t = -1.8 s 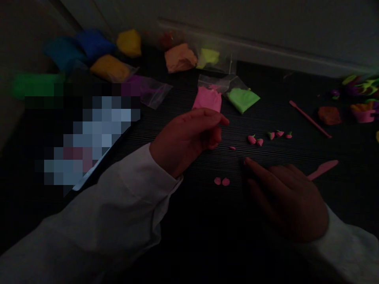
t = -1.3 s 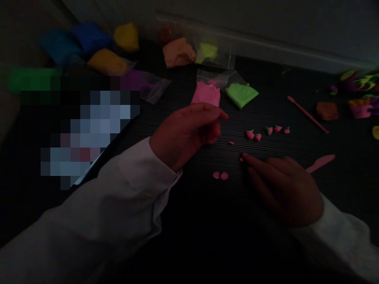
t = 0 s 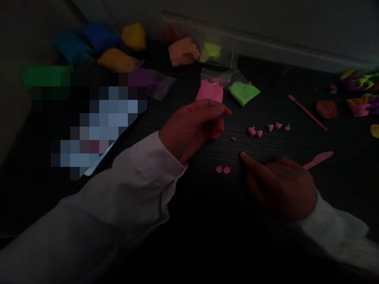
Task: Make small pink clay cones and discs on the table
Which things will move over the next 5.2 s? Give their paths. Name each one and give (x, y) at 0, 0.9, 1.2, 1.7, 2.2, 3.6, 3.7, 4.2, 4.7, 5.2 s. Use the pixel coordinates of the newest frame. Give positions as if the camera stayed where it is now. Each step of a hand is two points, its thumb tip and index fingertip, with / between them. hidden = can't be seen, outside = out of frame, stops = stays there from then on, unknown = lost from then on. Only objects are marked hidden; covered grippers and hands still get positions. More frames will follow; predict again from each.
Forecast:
small pink clay disc: hidden hidden hidden hidden (260, 154) (246, 142) (245, 141) (243, 141) (246, 140) (247, 142)
left hand: (223, 108)/(231, 114) (222, 109)/(231, 114) (224, 109)/(230, 114) (224, 108)/(232, 113) (232, 117)/(236, 119) (243, 136)/(241, 128) (244, 138)/(240, 127) (245, 142)/(237, 130) (246, 144)/(241, 131) (249, 145)/(245, 127)
right hand: (251, 176)/(242, 156) (251, 175)/(242, 156) (251, 176)/(242, 157) (255, 176)/(245, 153) (263, 160)/(261, 150) (249, 153)/(245, 139) (249, 154)/(245, 138) (256, 153)/(252, 135) (250, 149)/(247, 141) (251, 149)/(245, 140)

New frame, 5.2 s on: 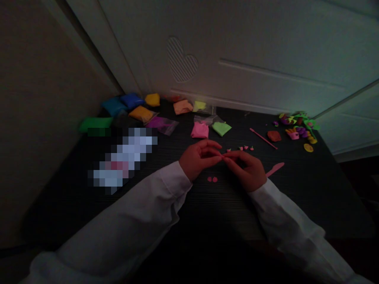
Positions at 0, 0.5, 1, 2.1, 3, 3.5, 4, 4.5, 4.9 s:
small pink clay disc: (223, 157) (220, 157) (223, 159) (224, 160) (221, 172) stops
tiny pink clay piece: (217, 157) (217, 157) (217, 157) (217, 157) (217, 157) (218, 153) (218, 149) (220, 154) (231, 151)
left hand: (223, 159)/(221, 149) (222, 158)/(221, 148) (223, 162)/(224, 152) (223, 163)/(223, 161) (215, 162)/(218, 155) (215, 154)/(215, 154) (219, 154)/(217, 145) (218, 153)/(218, 140) (217, 151)/(219, 145)
right hand: (226, 161)/(223, 157) (227, 162)/(224, 155) (227, 161)/(225, 157) (227, 163)/(225, 160) (226, 173)/(224, 171) (233, 164)/(227, 162) (223, 160)/(217, 149) (227, 156)/(225, 155) (240, 153)/(232, 147)

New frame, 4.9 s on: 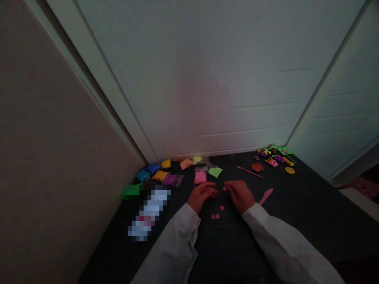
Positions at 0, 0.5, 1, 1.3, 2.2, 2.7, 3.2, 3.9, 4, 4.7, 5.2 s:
tiny pink clay piece: (224, 188) (229, 184) (230, 184) (231, 184) (223, 180) (222, 180) (223, 180) (225, 184) stops
right hand: (230, 187)/(224, 184) (231, 187)/(229, 180) (231, 186)/(232, 185) (235, 184)/(232, 188) (225, 182)/(224, 181) (224, 183)/(221, 181) (226, 182)/(222, 181) (225, 184)/(225, 184) (227, 182)/(223, 180) (228, 182)/(226, 181) (226, 183)/(227, 180)

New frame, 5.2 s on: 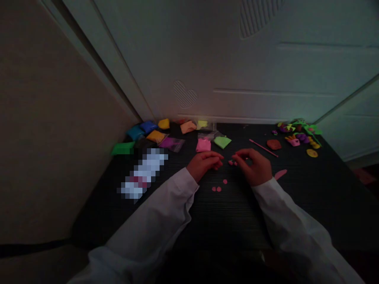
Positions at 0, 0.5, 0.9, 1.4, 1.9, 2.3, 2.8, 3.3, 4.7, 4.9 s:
tiny pink clay piece: (234, 156) (234, 157) (232, 156) (233, 158) (228, 157) (219, 158) (221, 157) (211, 152) (215, 157) (223, 159)
left hand: (219, 158)/(223, 158) (220, 159)/(223, 158) (220, 159)/(223, 158) (220, 159)/(223, 158) (221, 160)/(224, 160) (222, 161)/(224, 161) (220, 159)/(220, 157) (212, 155)/(212, 152) (215, 161)/(216, 157) (222, 161)/(223, 160)
right hand: (236, 158)/(237, 154) (236, 158)/(237, 159) (235, 159)/(234, 156) (234, 160)/(233, 161) (231, 161)/(227, 156) (225, 166)/(219, 157) (230, 164)/(226, 152) (238, 157)/(233, 150) (233, 166)/(227, 158) (228, 166)/(223, 157)

